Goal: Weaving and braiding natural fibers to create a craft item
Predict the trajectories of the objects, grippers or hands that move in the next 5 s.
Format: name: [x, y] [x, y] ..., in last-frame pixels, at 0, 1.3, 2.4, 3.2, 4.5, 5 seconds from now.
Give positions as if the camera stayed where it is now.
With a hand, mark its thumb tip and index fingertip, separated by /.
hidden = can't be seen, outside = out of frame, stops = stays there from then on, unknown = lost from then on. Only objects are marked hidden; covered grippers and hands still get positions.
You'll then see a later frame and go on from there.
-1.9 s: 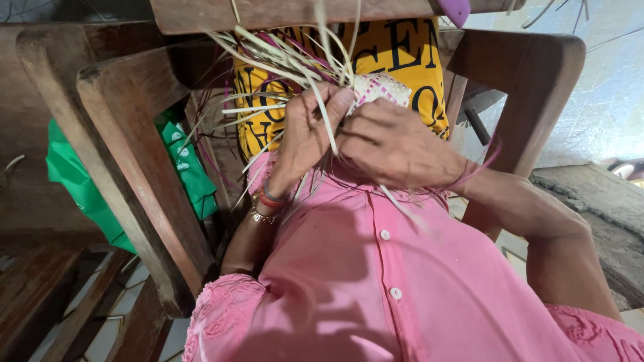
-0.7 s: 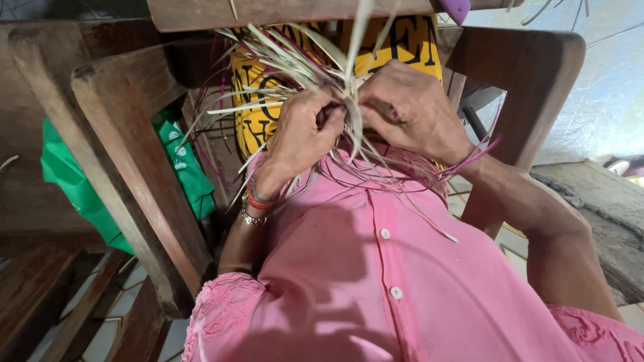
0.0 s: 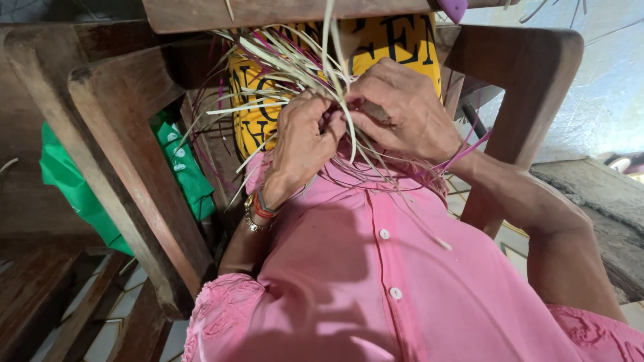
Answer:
woven straw craft with cream and magenta strands: [342, 96] [348, 89] [348, 94] [344, 100] outside outside
left hand: [335, 114]/[322, 128] [342, 106]/[347, 110] [346, 108]/[344, 108] [346, 108]/[348, 103] outside outside
right hand: [343, 114]/[349, 99] [355, 95]/[359, 97] [364, 114]/[356, 125] [353, 109]/[354, 104] outside outside

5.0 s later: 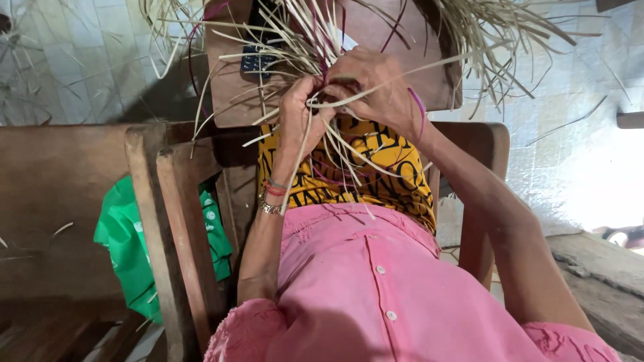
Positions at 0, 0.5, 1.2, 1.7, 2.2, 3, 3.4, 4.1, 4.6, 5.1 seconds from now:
woven straw craft with cream and magenta strands: [324, 84] [333, 81] [344, 78] [348, 87] [349, 89] [363, 83] [364, 78] [368, 73] [361, 70] [363, 69]
left hand: [335, 103]/[331, 92] [337, 98]/[336, 93] [334, 94]/[333, 92] [344, 111]/[339, 109] [282, 112]/[276, 107] [338, 115]/[348, 112] [343, 106]/[354, 101] [361, 106]/[358, 115] [348, 97]/[356, 93] [353, 95]/[358, 90]
right hand: [326, 83]/[333, 84] [342, 70]/[347, 69] [341, 102]/[343, 99] [358, 104]/[361, 94] [352, 106]/[357, 96] [351, 107]/[353, 101] [361, 108]/[363, 110] [368, 93]/[371, 90] [361, 83]/[362, 72] [360, 87]/[367, 79]

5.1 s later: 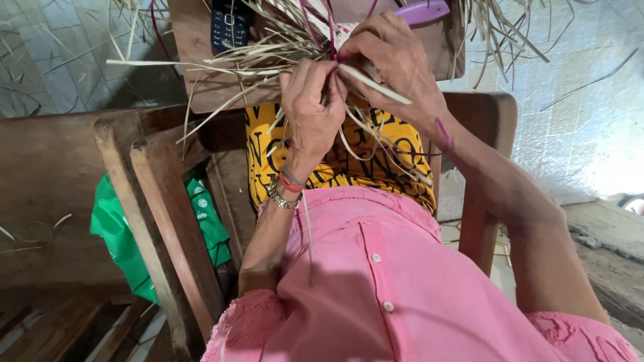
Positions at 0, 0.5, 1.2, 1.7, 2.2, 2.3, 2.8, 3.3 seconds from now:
woven straw craft with cream and magenta strands: [340, 42] [346, 50] [356, 41] [354, 41] [366, 44] [368, 45] [378, 50] [364, 46]
left hand: [333, 73]/[337, 67] [333, 68]/[339, 73] [354, 73]/[351, 70] [352, 76]/[349, 66] [353, 76]/[356, 76] [358, 68]/[360, 75] [366, 80]/[366, 74] [347, 88]/[354, 73]
right hand: [335, 65]/[344, 55] [347, 81]/[357, 79] [368, 56]/[372, 56] [362, 76]/[352, 57] [348, 89]/[359, 80] [345, 103]/[358, 83] [380, 101]/[377, 91] [347, 73]/[358, 66]

